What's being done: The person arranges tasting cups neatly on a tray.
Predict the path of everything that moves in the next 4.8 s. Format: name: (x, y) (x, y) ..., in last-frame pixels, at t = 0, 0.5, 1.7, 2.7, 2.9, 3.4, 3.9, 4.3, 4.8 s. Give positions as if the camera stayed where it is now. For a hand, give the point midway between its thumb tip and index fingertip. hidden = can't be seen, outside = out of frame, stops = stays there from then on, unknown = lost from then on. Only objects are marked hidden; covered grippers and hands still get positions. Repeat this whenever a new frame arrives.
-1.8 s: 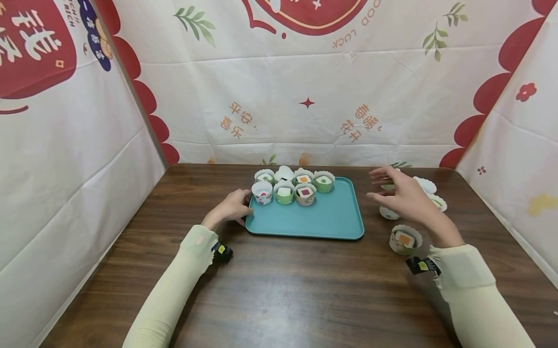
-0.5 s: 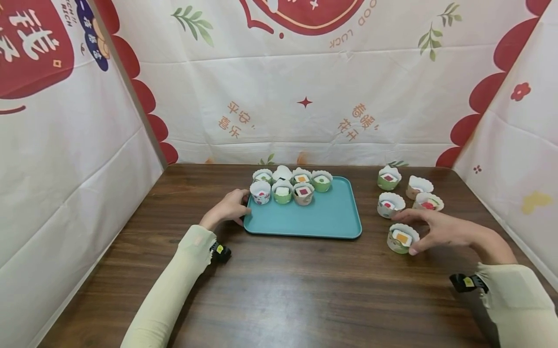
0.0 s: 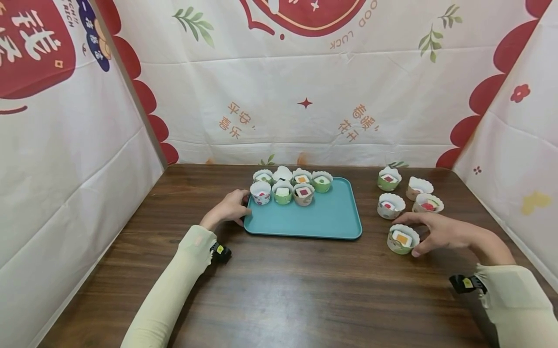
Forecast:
green paper cup with orange-topped sample: (403, 240) (403, 239) (400, 227) (395, 220) (390, 214) (377, 200) (361, 191) (347, 190) (334, 193)
right hand: (411, 238) (410, 238) (406, 228) (402, 219) (397, 214) (384, 201) (368, 190) (355, 190) (342, 190)

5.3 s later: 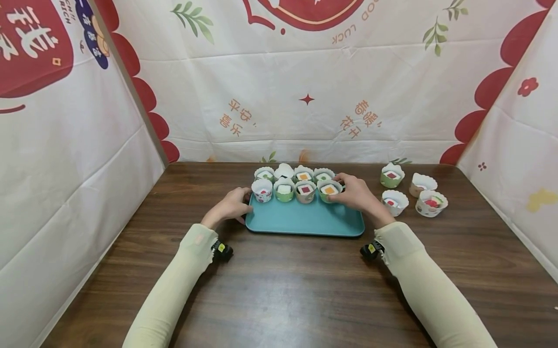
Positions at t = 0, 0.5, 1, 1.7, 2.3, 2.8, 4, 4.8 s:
right hand: (339, 188) (339, 187) (339, 188) (339, 190) (339, 190) (339, 191) (362, 182) (414, 181)

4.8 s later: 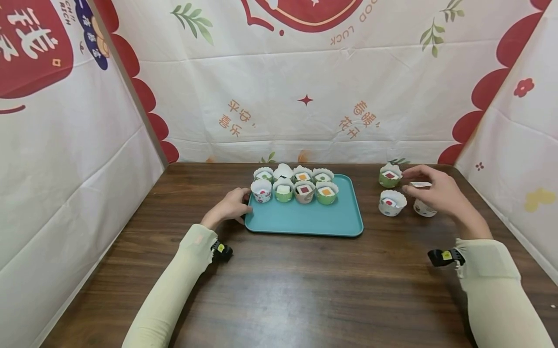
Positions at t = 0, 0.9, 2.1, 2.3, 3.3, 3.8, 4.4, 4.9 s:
patterned paper cup with red and green sample: (425, 207) (425, 207) (429, 204) (429, 203) (434, 201) (434, 195) (426, 189) (420, 185)
right hand: (412, 181) (438, 192) (438, 202) (438, 202) (442, 198) (440, 191) (431, 185) (426, 181)

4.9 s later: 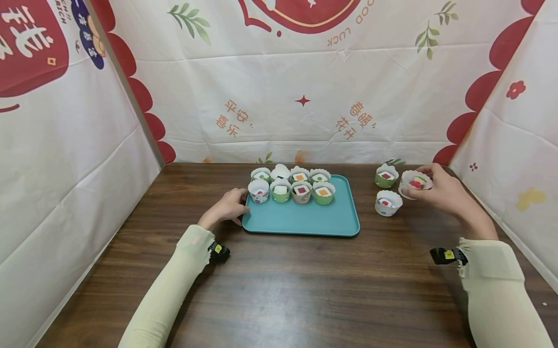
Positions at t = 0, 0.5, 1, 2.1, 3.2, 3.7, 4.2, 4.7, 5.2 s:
patterned paper cup with red and green sample: (415, 185) (404, 183) (391, 184) (334, 186) (287, 195) (270, 201) (258, 205) stops
right hand: (421, 181) (409, 180) (395, 181) (338, 184) (291, 195) (274, 200) (263, 204) stops

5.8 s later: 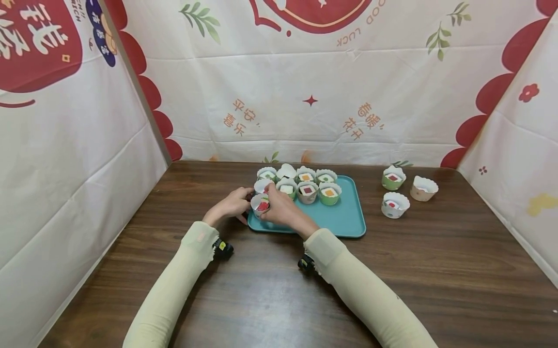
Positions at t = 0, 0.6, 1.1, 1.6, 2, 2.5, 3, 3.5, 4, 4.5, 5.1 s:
right hand: (270, 203) (272, 204) (281, 196) (297, 196) (312, 195) (336, 193) (369, 185) (393, 187) (396, 197) (400, 201) (400, 203)

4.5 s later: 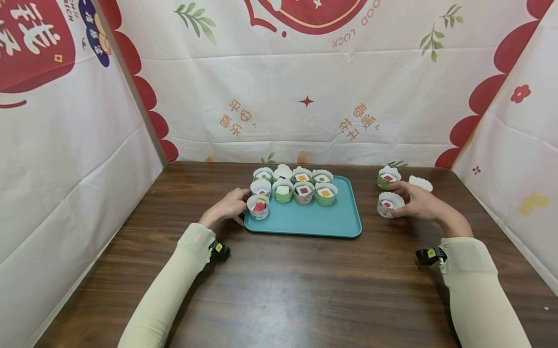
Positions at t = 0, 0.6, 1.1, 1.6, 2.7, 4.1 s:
white paper cup with pink-topped sample: (391, 204) (391, 204) (391, 205) (392, 199) (393, 192) (370, 192)
right hand: (395, 201) (395, 202) (396, 203) (397, 196) (397, 189) (373, 191)

